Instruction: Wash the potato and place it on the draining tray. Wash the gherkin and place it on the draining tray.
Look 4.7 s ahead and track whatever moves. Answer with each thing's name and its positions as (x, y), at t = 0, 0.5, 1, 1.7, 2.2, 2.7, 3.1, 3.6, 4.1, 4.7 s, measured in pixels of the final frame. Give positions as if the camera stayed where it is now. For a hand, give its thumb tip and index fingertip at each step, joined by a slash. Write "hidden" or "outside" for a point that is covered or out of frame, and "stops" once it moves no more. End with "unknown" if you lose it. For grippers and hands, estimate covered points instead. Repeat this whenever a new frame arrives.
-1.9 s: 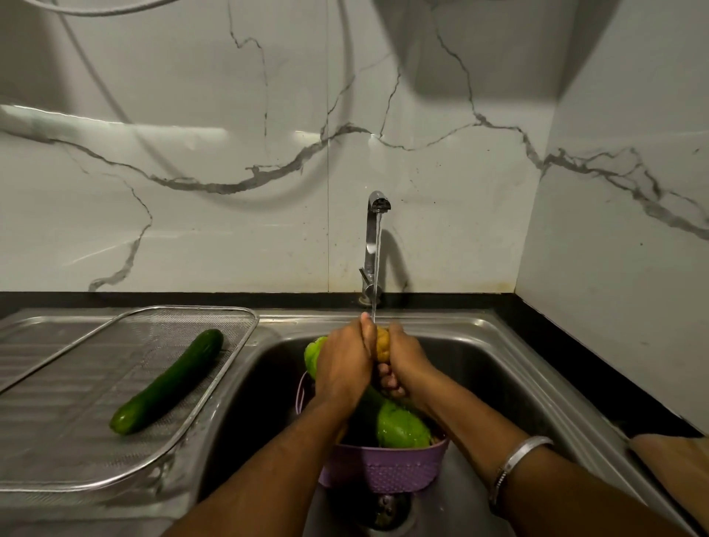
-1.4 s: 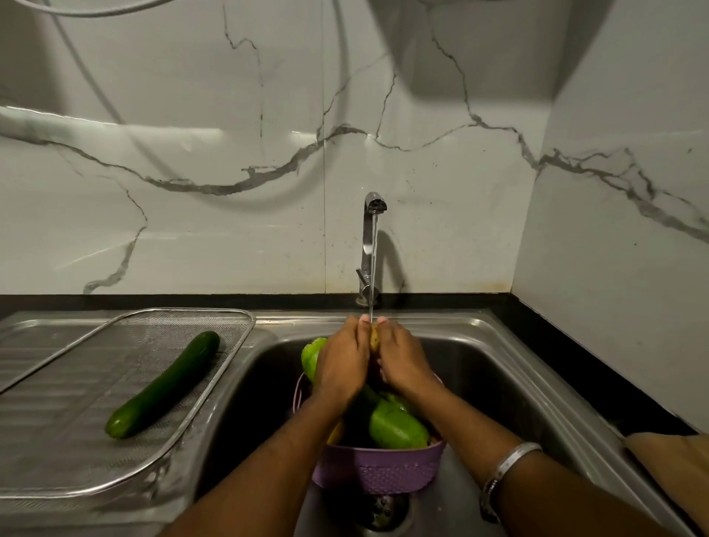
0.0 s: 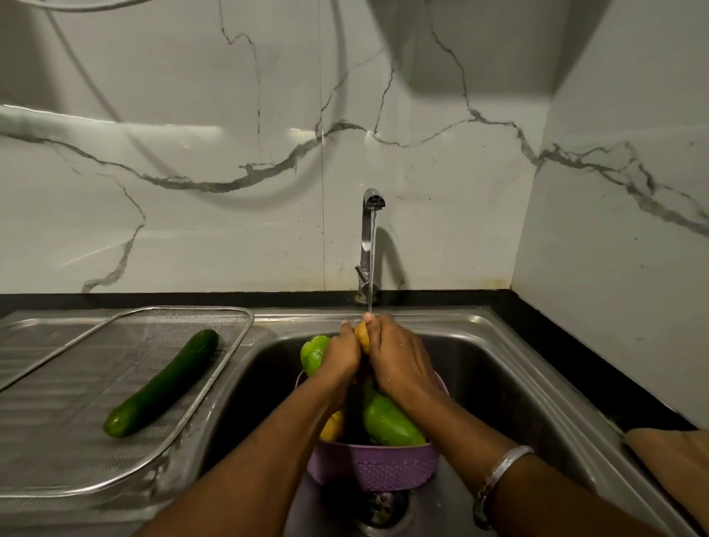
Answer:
yellow potato: (362, 335) (390, 348) (400, 355) (139, 348) stops
small green gherkin: hidden hidden hidden (390, 392) (392, 388) (374, 326) (361, 328) (373, 337) (381, 341) (382, 338)
left hand: (343, 319)/(370, 349) (376, 328)/(373, 342) (408, 370)/(402, 334) (152, 359)/(149, 324) (214, 287)/(225, 259) (378, 320)/(383, 340) (361, 323)/(376, 341) (364, 327)/(387, 342) (365, 327)/(387, 347) (379, 327)/(386, 332)
right hand: (369, 312)/(368, 327) (400, 315)/(399, 347) (418, 314)/(406, 356) (387, 392)/(391, 407) (384, 384)/(393, 401) (381, 329)/(372, 327) (367, 333)/(367, 321) (376, 321)/(368, 323) (386, 321)/(364, 341) (381, 332)/(365, 337)

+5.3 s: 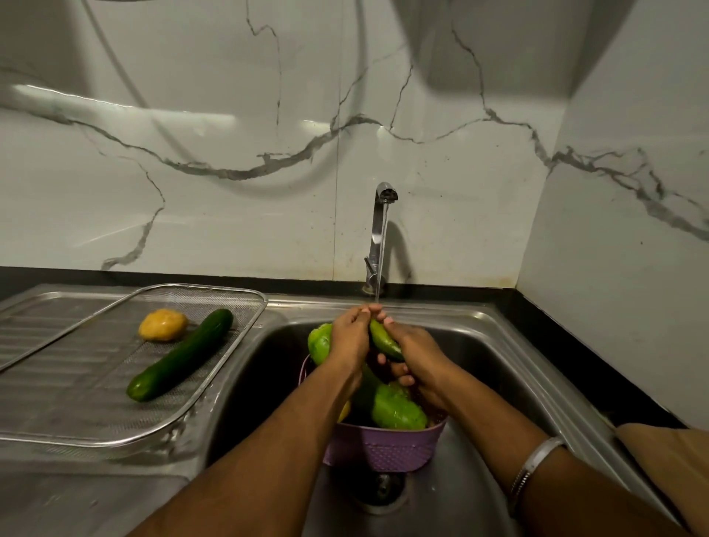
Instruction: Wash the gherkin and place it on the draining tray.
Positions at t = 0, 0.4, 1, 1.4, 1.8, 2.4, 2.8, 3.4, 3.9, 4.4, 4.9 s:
small green gherkin: (384, 339) (394, 326) (378, 325) (375, 336) (382, 349) (382, 342) (392, 345) (376, 328) (368, 322) (376, 319) (375, 326)
left hand: (366, 313)/(383, 312) (368, 311)/(374, 353) (366, 332)/(372, 331) (367, 333)/(378, 329) (369, 314)/(387, 334) (378, 316)/(390, 322) (378, 313)/(396, 322) (373, 306)/(374, 329) (359, 302)/(362, 311) (359, 304)/(358, 316) (367, 314)/(379, 329)
right hand: (386, 318)/(377, 340) (391, 304)/(390, 330) (383, 299)/(367, 325) (367, 324)/(357, 332) (391, 310)/(364, 339) (399, 306)/(380, 333) (406, 308)/(379, 332) (386, 306)/(382, 338) (376, 314)/(377, 330) (380, 307)/(385, 311) (380, 317)/(371, 307)

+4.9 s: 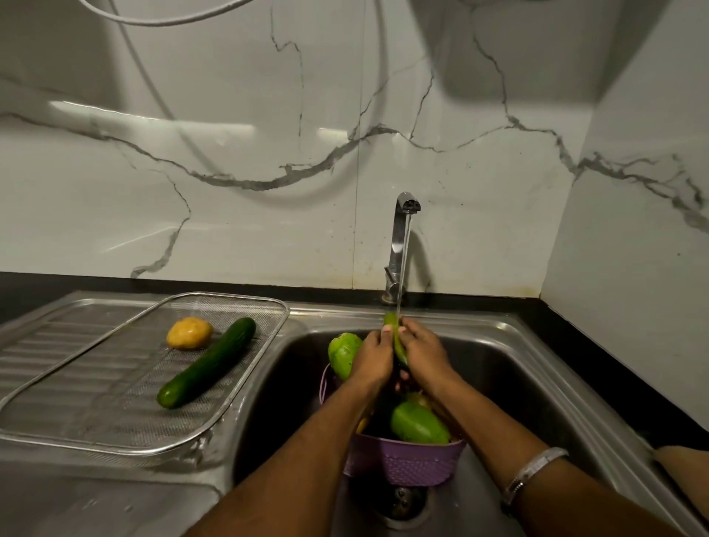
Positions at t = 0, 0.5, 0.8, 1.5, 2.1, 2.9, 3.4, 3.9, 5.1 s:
small green gherkin: (395, 337) (388, 331) (403, 335) (396, 338) (410, 359) (405, 341) (411, 344) (425, 349) (410, 344)
left hand: (388, 325)/(400, 339) (377, 322)/(391, 342) (395, 322)/(400, 343) (382, 323)/(397, 350) (403, 307)/(413, 326) (371, 308)/(418, 340) (405, 338)/(398, 320) (422, 338)/(419, 330) (383, 313)/(408, 341)
right hand: (401, 327)/(392, 317) (392, 323)/(393, 316) (408, 321)/(400, 316) (400, 337)/(386, 348) (410, 328)/(398, 349) (401, 341)/(400, 357) (401, 357)/(411, 355) (411, 354)/(421, 356) (403, 342)/(410, 371)

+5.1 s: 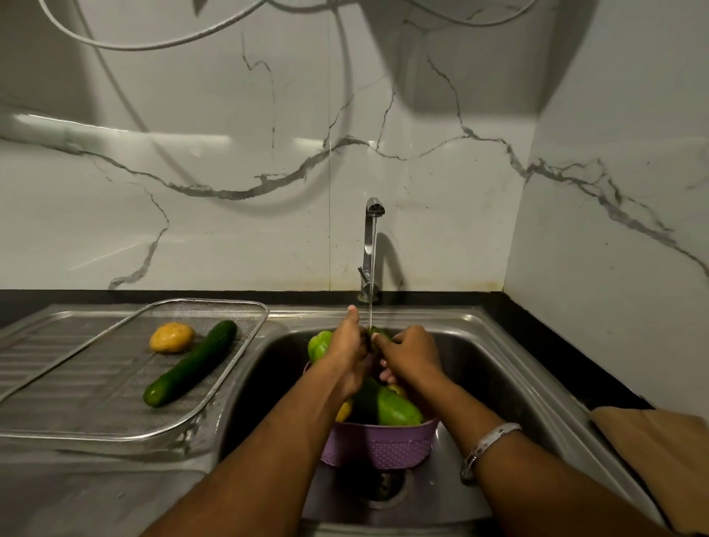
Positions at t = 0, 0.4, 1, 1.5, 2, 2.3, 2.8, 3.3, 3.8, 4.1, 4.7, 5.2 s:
small green gherkin: (382, 335) (376, 322) (368, 327) (372, 338) (364, 328) (367, 326) (370, 324) (378, 305) (384, 333) (386, 313) (381, 327) (130, 358)
left hand: (357, 308)/(380, 333) (361, 320)/(378, 329) (373, 332)/(368, 314) (379, 353)/(372, 324) (375, 333)/(367, 325) (378, 326)/(366, 321) (375, 340)/(369, 317) (347, 294)/(365, 314) (361, 320)/(361, 356) (359, 304)/(364, 343) (368, 342)/(370, 319) (115, 381)/(101, 361)
right hand: (377, 334)/(384, 361) (377, 329)/(374, 335) (372, 350)/(360, 333) (370, 355)/(367, 347) (371, 353)/(360, 347) (376, 358)/(365, 349) (376, 340)/(367, 311) (405, 295)/(393, 302) (407, 313)/(402, 336) (416, 293)/(407, 315) (401, 311)/(402, 331) (388, 332)/(396, 341)

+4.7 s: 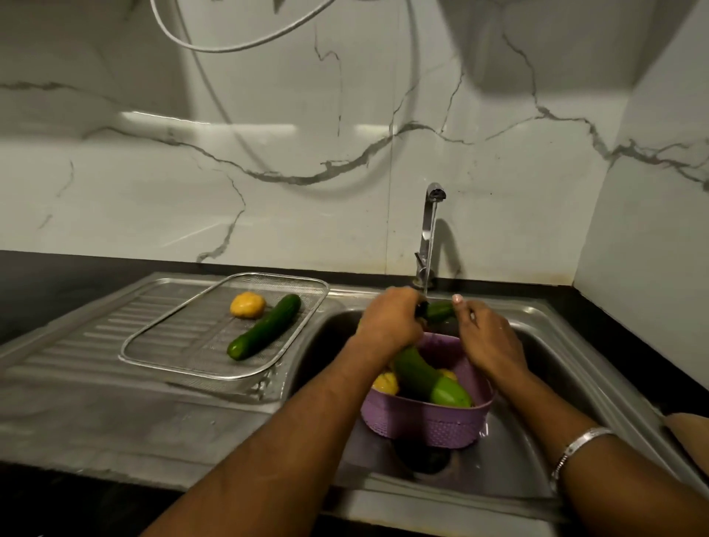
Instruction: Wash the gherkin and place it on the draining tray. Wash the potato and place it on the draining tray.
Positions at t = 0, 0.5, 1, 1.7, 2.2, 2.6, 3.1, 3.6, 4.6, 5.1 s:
small green gherkin: (435, 311) (216, 320) (224, 339) stops
yellow potato: (446, 375) (446, 375) (446, 375) (446, 375) (438, 357) (430, 340) (420, 317) (432, 323) (427, 319) (425, 317)
left hand: (422, 324)/(425, 303) (206, 336)/(196, 319) (241, 305)/(218, 292) (451, 366)/(441, 355) (448, 353)/(444, 354) (457, 349)/(449, 348) (426, 334)/(418, 305) (440, 334)/(435, 311) (436, 332)/(430, 313) (432, 329)/(430, 317)
right hand: (457, 296)/(457, 317) (442, 316)/(450, 326) (445, 322)/(452, 327) (463, 348)/(460, 344) (462, 344)/(459, 336) (467, 318)/(472, 310) (428, 299)/(418, 310) (430, 299)/(434, 306) stops

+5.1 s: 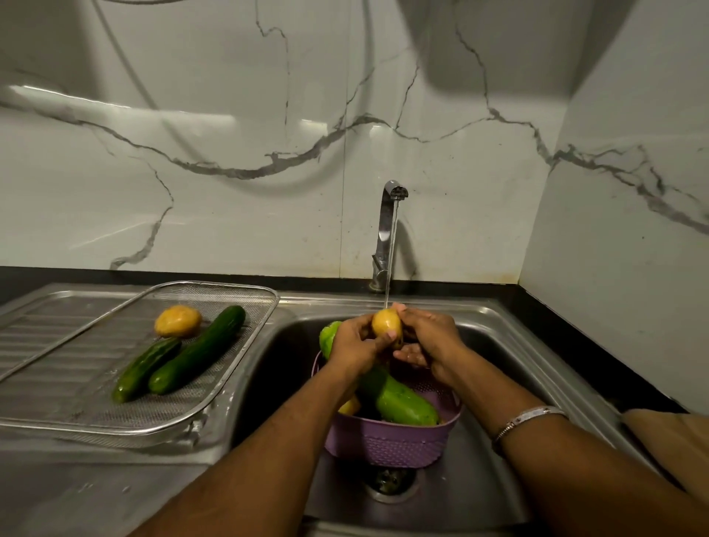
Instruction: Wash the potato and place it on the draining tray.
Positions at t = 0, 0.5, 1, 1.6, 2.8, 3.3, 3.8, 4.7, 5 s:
left hand: (395, 337)/(391, 324) (384, 332)/(388, 318) (391, 332)/(380, 312) (393, 341)/(378, 309) (394, 346)/(388, 313) (397, 342)/(378, 308) (387, 333)/(375, 312) (388, 335)/(370, 328) (387, 338)/(375, 328)
right hand: (395, 306)/(392, 309) (392, 317)/(390, 311) (386, 319)/(387, 310) (385, 315)/(383, 310) (389, 316)/(389, 313) (387, 314)/(382, 310) (390, 325)/(382, 315) (384, 320)/(381, 317) (394, 315)/(388, 317)

